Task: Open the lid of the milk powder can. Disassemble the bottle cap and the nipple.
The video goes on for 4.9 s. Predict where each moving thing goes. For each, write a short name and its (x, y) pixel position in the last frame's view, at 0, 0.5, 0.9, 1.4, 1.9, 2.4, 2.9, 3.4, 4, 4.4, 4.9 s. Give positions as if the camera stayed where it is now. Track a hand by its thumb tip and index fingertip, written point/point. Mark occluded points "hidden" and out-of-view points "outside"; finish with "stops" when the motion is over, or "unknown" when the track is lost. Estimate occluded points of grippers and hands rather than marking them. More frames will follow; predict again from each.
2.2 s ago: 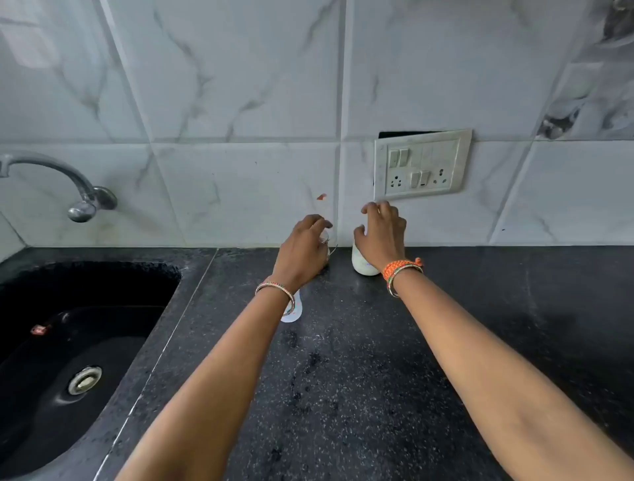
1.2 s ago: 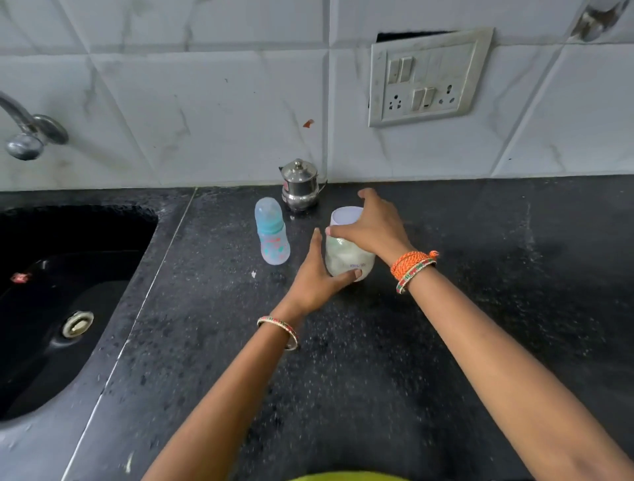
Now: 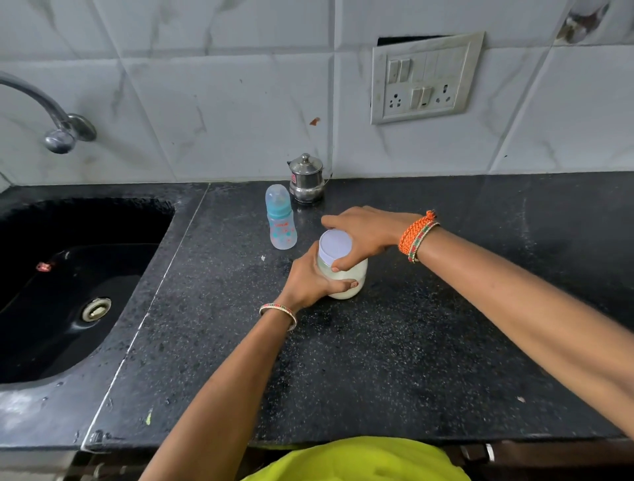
clear milk powder jar: (345, 275) (339, 274) (337, 281) (343, 278) (342, 278) (343, 276) (341, 278) (341, 257) (355, 232) stops
lavender round jar lid: (337, 245) (333, 242) (330, 245) (334, 247) (338, 247) (334, 245) (331, 247) (354, 231) (371, 277) (359, 282) (364, 285)
clear dome bottle cap: (277, 197) (277, 197) (277, 197) (277, 197) (277, 197) (277, 197) (277, 197) (277, 197) (277, 197) (277, 197) (271, 211)
teal ring with nipple: (279, 210) (279, 210) (279, 210) (279, 210) (279, 210) (279, 210) (279, 210) (279, 210) (279, 210) (279, 210) (273, 224)
small pale blue scoop: hidden hidden hidden hidden hidden hidden hidden (339, 245) (357, 220) (355, 220) hidden
left hand: (354, 285)/(334, 242) (359, 291)/(331, 243) (349, 281)/(330, 241) (355, 285)/(340, 239) (353, 286)/(337, 241) (352, 287)/(336, 241) (350, 287)/(335, 241) (352, 277)/(335, 237) (356, 260)/(340, 212) (298, 250)/(303, 234) (287, 225)/(254, 201)
right hand: (332, 269)/(330, 235) (312, 250)/(341, 227) (313, 261)/(332, 227) (318, 265)/(306, 220) (324, 255)/(329, 220) (314, 257)/(325, 221) (311, 264)/(333, 232) (355, 256)/(344, 218) (355, 287)/(377, 294) (341, 285)/(364, 282) (257, 202)/(271, 183)

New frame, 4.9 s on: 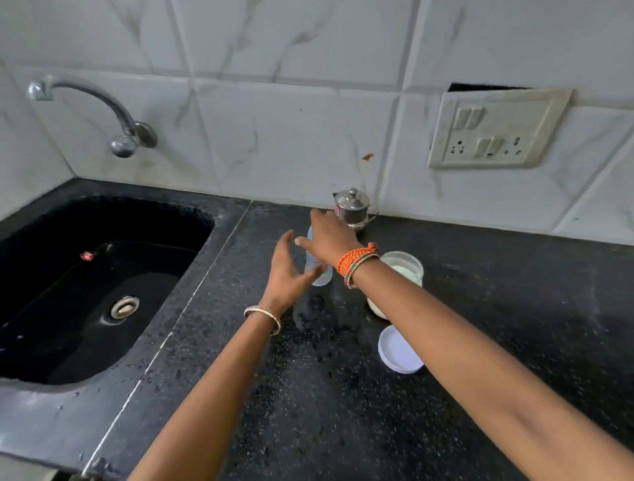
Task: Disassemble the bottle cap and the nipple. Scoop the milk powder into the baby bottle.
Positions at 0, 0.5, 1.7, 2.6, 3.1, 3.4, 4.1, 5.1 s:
printed baby bottle body: (319, 270) (305, 298) (305, 297) (308, 297) (308, 296) (308, 299) (305, 294) (295, 319)
clear dome bottle cap: (311, 250) (301, 266) (302, 259) (314, 221) (332, 274) (338, 274) stops
teal ring with nipple: (312, 264) (304, 280) (305, 277) (308, 269) (308, 269) (307, 275) (331, 276) (338, 323)
left hand: (325, 266)/(294, 234) (318, 294)/(309, 278) (318, 287)/(313, 267) (320, 284)/(311, 264) (322, 285)/(311, 263) (319, 288)/(312, 272) (318, 290)/(309, 269) (304, 272)/(297, 245)
right hand: (298, 238)/(315, 220) (311, 273)/(287, 270) (296, 279)/(282, 252) (303, 227)/(314, 203) (337, 275)/(322, 250) (280, 257)/(297, 239) (328, 295)/(317, 269) (382, 257)/(379, 250)

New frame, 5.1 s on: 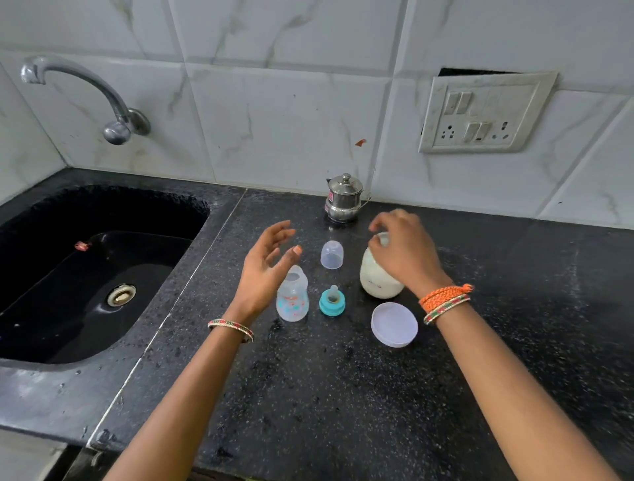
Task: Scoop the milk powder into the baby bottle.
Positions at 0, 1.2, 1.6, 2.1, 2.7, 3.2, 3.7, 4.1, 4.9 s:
printed baby bottle body: (292, 297) (292, 297) (292, 297) (292, 297) (296, 285) (303, 278) (310, 267) (327, 263) (325, 263)
small pale blue scoop: hidden (393, 244) (387, 248) (394, 251) (400, 247) (402, 247) (394, 232) (348, 237) (338, 238)
left hand: (301, 248)/(294, 224) (320, 227)/(332, 212) (285, 224)/(295, 212) (272, 281)/(284, 258) (310, 293)/(303, 266) (312, 286)/(307, 258) (325, 276)/(309, 244) (345, 272)/(329, 243) (341, 266)/(325, 244)
right hand: (376, 235)/(373, 229) (405, 238)/(404, 236) (400, 245)/(397, 248) (408, 244)/(417, 255) (421, 243)/(416, 248) (428, 246)/(421, 248) (420, 238)/(417, 246) (374, 232)/(369, 236) (373, 249)/(357, 236)

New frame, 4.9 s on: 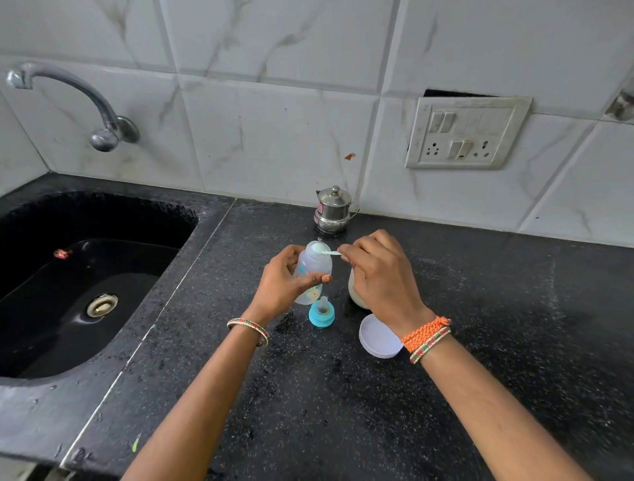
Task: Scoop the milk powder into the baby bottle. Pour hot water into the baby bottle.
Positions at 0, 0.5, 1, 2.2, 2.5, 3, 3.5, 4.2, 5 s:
printed baby bottle body: (313, 275) (311, 273) (307, 274) (291, 284) stops
small pale blue scoop: (327, 250) (322, 246) (320, 243) (383, 252) (379, 258) (376, 263) stops
left hand: (329, 278)/(313, 255) (326, 275)/(308, 252) (327, 276)/(306, 253) (321, 242)/(329, 216) (342, 260)/(351, 240) (351, 279)/(360, 246) (322, 288)/(336, 258) (317, 235)/(329, 212) (286, 210)/(294, 193)
right hand: (360, 261)/(345, 248) (362, 258)/(345, 245) (352, 255)/(343, 244) (410, 253)/(400, 248) (406, 258)/(396, 251) (386, 257)/(385, 265) (387, 261)/(391, 274) (378, 246)/(385, 223) (347, 212)/(356, 215)

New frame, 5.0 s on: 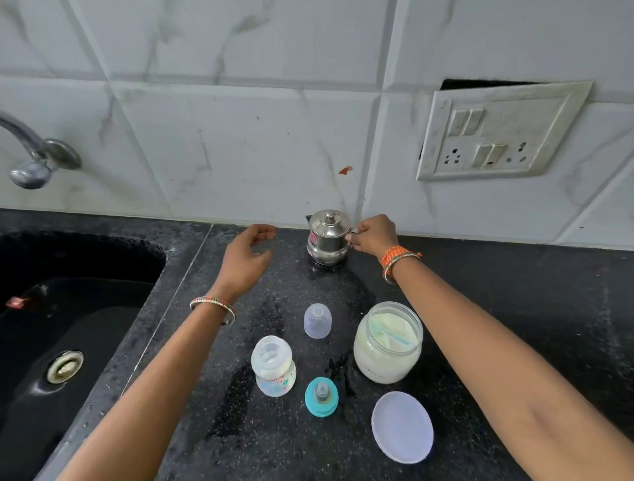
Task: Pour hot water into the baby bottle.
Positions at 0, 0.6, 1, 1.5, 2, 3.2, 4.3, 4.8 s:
printed baby bottle body: (273, 367) (273, 367) (273, 368) (263, 354) (257, 349) (261, 353) (266, 359) (266, 358)
small steel kettle: (329, 238) (331, 250) (330, 337) (318, 356) (312, 334) (315, 326) (327, 324) (326, 324)
left hand: (268, 252)/(276, 230) (274, 268)/(273, 239) (274, 402)/(262, 340) (273, 369)/(258, 332) (268, 363)/(255, 323) (272, 368)/(258, 328) (278, 373)/(265, 331) (280, 371)/(268, 329)
right hand: (346, 241)/(357, 243) (359, 242)/(365, 243) (367, 312)/(370, 307) (348, 326)/(350, 316) (323, 299)/(325, 282) (317, 290)/(319, 275) (322, 290)/(325, 274) (317, 290)/(318, 269)

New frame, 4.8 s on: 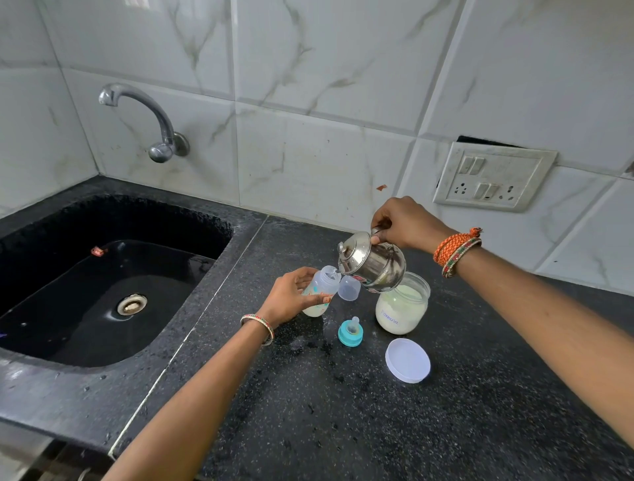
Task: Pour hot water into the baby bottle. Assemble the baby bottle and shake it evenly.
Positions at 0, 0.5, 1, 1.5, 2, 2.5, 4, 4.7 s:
teal ring with nipple: (351, 332) (351, 332) (351, 332) (351, 332) (351, 332) (351, 332) (348, 332) (326, 277)
small steel kettle: (372, 263) (372, 265) (373, 264) (367, 262) (380, 249) (377, 231) (361, 233) (361, 233)
left hand: (330, 300)/(322, 275) (328, 303)/(321, 277) (328, 304)/(322, 277) (318, 292)/(319, 271) (319, 306)/(318, 281) (340, 230)/(346, 220) (295, 297)/(304, 275) (337, 306)/(329, 284)
right hand: (371, 239)/(371, 229) (370, 243)/(371, 234) (372, 241)/(373, 233) (383, 241)/(385, 237) (403, 240)/(406, 242) (398, 229)/(399, 229) (341, 340)/(350, 314) (331, 285)/(326, 267)

